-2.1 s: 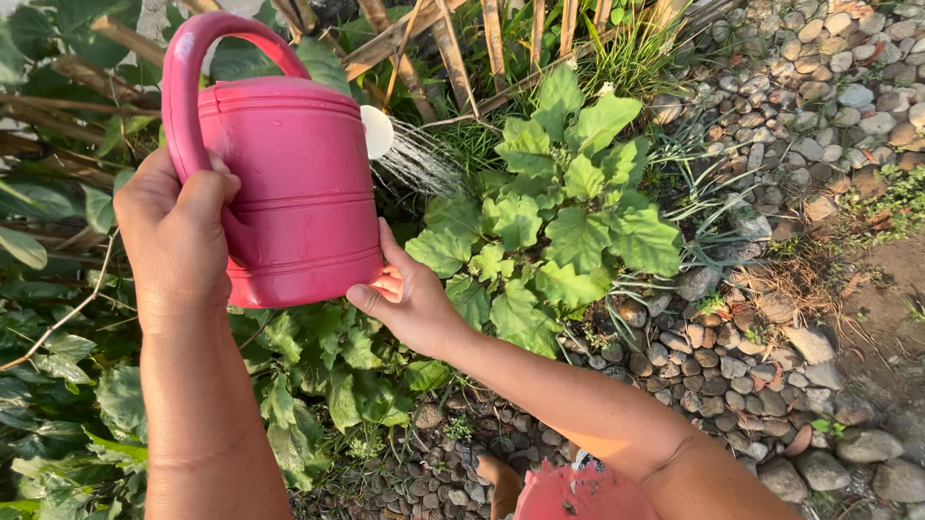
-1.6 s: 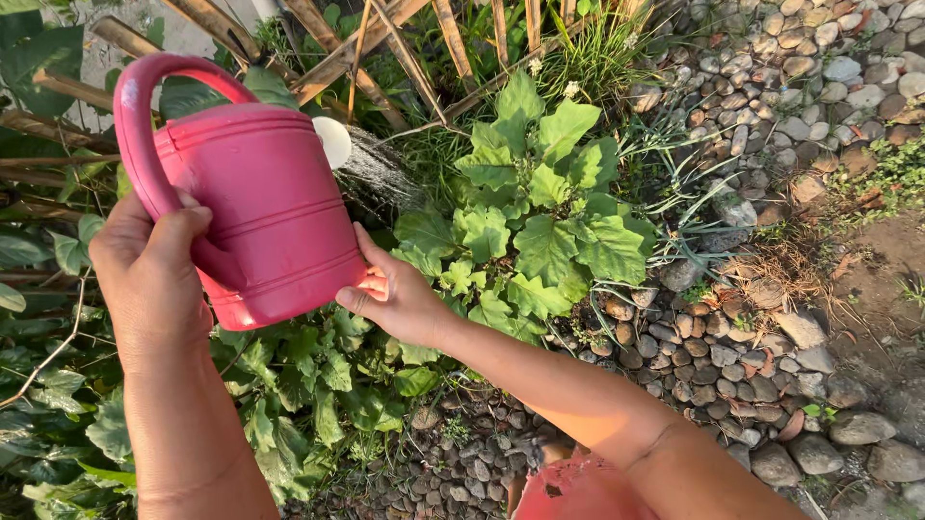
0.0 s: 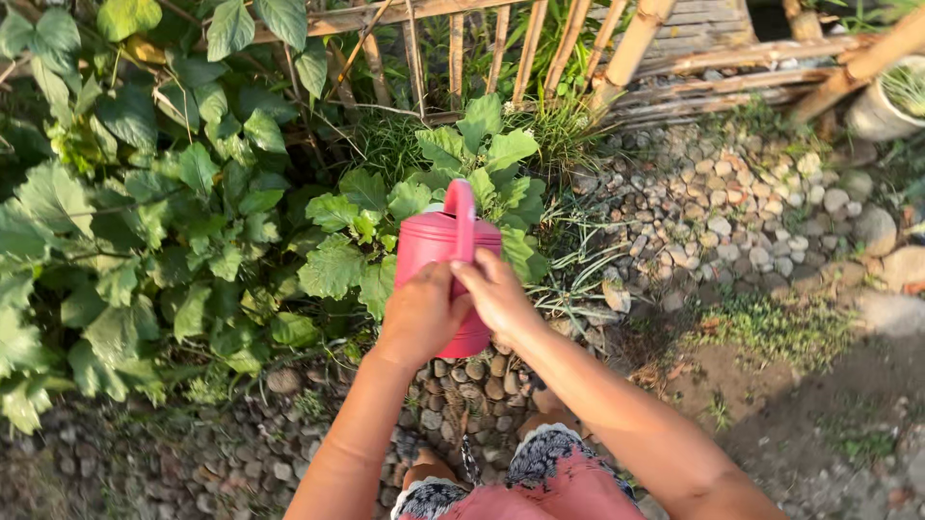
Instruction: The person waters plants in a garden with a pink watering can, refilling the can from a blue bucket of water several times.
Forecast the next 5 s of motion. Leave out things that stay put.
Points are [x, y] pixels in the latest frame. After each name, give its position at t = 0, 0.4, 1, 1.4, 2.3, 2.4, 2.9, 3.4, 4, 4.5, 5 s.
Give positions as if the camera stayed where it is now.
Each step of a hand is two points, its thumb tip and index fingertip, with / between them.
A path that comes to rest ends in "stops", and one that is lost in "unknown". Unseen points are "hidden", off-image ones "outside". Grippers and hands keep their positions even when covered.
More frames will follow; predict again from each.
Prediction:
pink watering can: [448, 274] [571, 209] [665, 24] [671, 17] outside outside [494, 8] [555, 29] [637, 74] [699, 154] [648, 260]
left hand: [469, 297]/[453, 273] [492, 270]/[469, 252] [391, 351]/[378, 342] [388, 341]/[371, 331] [420, 381]/[407, 375] [419, 385]/[406, 379] [422, 419]/[397, 414] [424, 419]/[391, 414] [431, 382]/[411, 373] [410, 390]/[395, 378] [326, 511]/[313, 493]
right hand: [456, 264]/[449, 260] [564, 176]/[565, 189] outside outside outside outside outside outside [639, 9]/[634, 19] [696, 97]/[692, 109] [643, 209]/[637, 212]

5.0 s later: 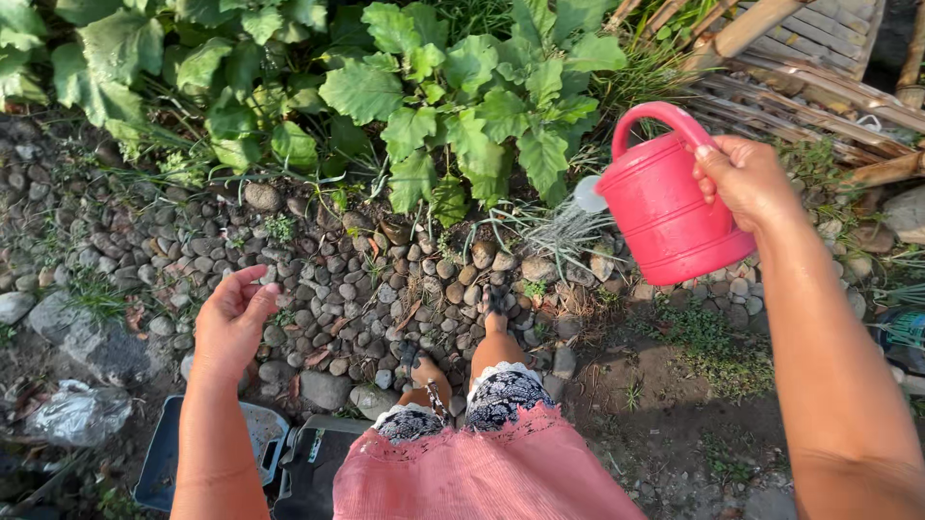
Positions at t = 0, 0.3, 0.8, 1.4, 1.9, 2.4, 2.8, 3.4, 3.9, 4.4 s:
pink watering can: [671, 207] [561, 188] [602, 109] [711, 208] [649, 203] [421, 116] [239, 29] [476, 2] outside outside
left hand: [272, 289]/[265, 272] [215, 337]/[210, 321] [253, 359]/[245, 342] [335, 324]/[322, 306] [309, 331]/[296, 315] [74, 358]/[69, 343] [5, 399]/[4, 385] [24, 275]/[23, 266] [81, 155]/[79, 147] [82, 161]/[82, 155]
right hand: [696, 153]/[687, 156] [575, 132]/[565, 135] [625, 48]/[616, 54] [724, 167]/[714, 162] [652, 162]/[642, 156] [400, 63]/[406, 70] outside outside outside outside

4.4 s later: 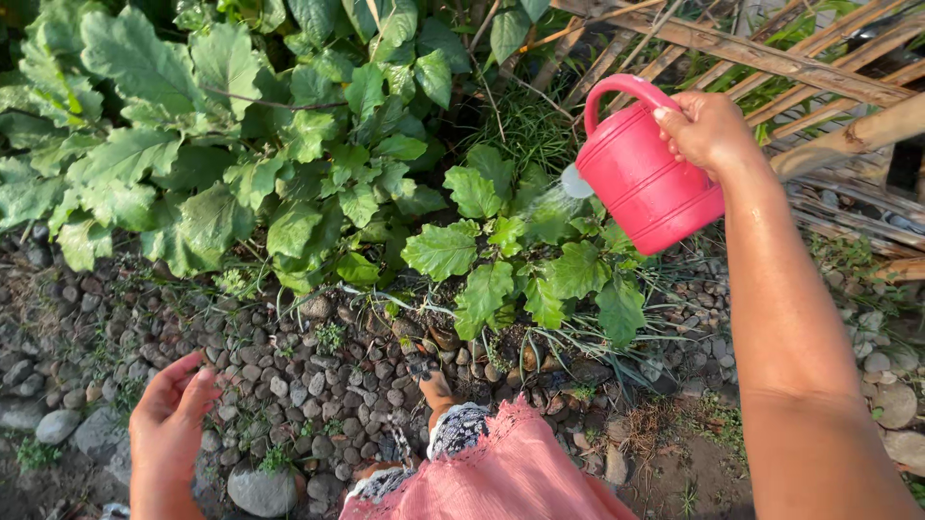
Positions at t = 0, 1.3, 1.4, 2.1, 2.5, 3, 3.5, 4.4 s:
pink watering can: [650, 173] [487, 93] [436, 72] [318, 83] [287, 159] [336, 273] [506, 354] [160, 265]
left hand: [204, 375]/[198, 360] [66, 441]/[58, 423] [54, 451]/[47, 432] outside outside outside [22, 389]/[28, 367] outside
right hand: [656, 114]/[656, 121] [484, 4]/[490, 29] outside outside/[330, 18] [246, 44]/[273, 77] [324, 213]/[329, 202] [504, 300]/[515, 282] [125, 199]/[147, 180]

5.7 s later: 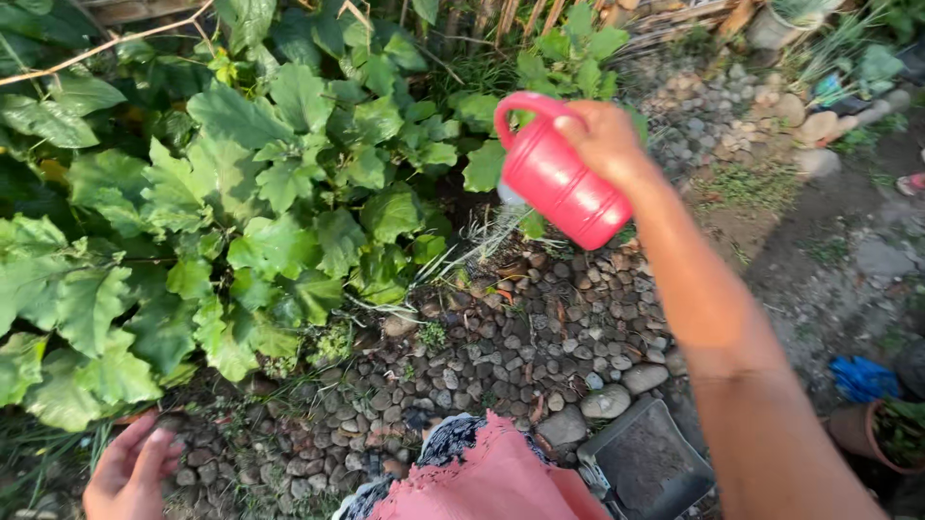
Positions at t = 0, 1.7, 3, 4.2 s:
pink watering can: [565, 179] hidden outside outside
left hand: [161, 428]/[151, 413] outside outside unknown

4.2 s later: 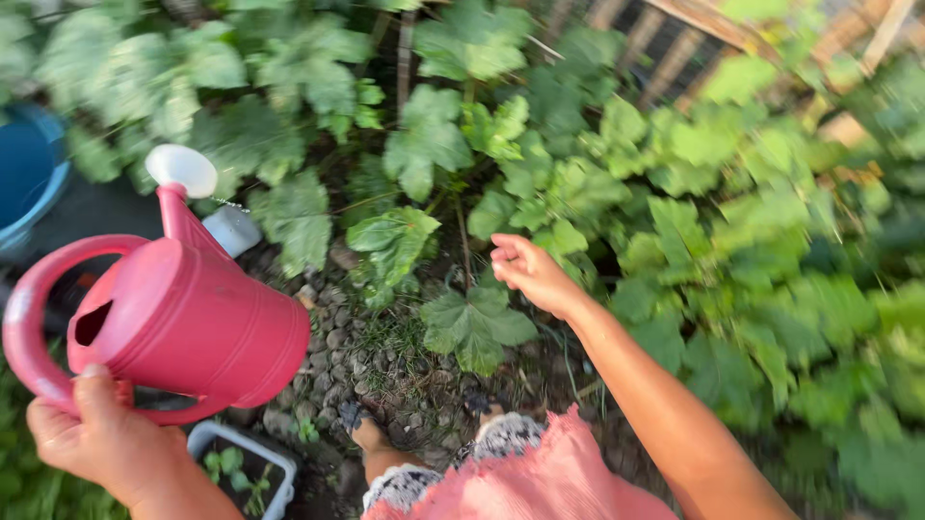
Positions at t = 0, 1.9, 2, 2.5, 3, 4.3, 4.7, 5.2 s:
pink watering can: [188, 325] outside outside outside outside [40, 234] [63, 234] [83, 242]
left hand: [105, 378]/[94, 388] outside outside outside outside [75, 236]/[39, 226] [97, 247]/[66, 225] [104, 256]/[87, 233]
right hand: [499, 265]/[498, 240] [263, 183]/[270, 183] [236, 164]/[243, 166] [90, 186]/[105, 192] outside [27, 210]/[38, 200] stops

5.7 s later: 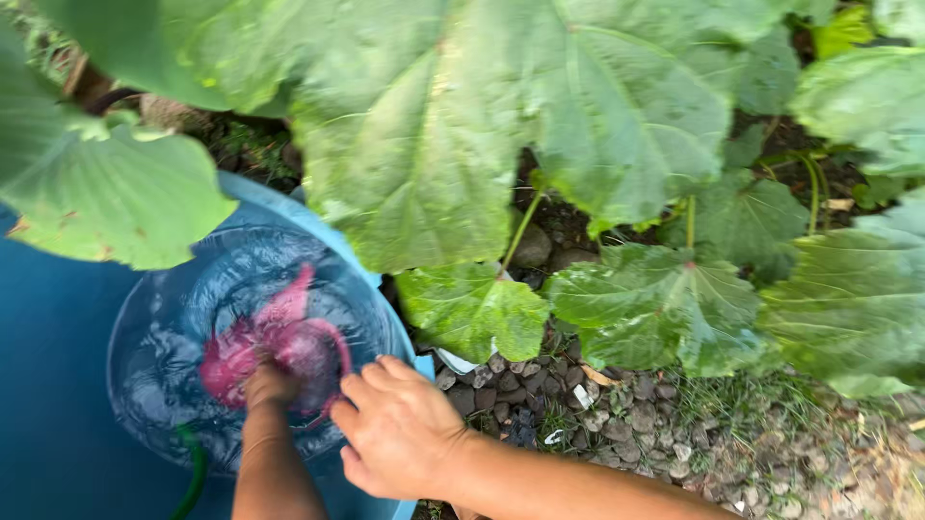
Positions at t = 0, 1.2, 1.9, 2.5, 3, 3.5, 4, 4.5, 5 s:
pink watering can: [267, 358] [265, 358] [268, 366] [271, 366] [258, 378] outside hidden hidden hidden
left hand: [302, 377]/[265, 354] [352, 361]/[267, 333] [339, 364]/[250, 341] [338, 370]/[250, 345] [263, 398]/[247, 396] outside unknown
right hand: [347, 460]/[352, 423] [350, 454]/[354, 417] [353, 455]/[356, 417] [354, 454]/[357, 416] [355, 458]/[367, 429] outside/[307, 512] unknown

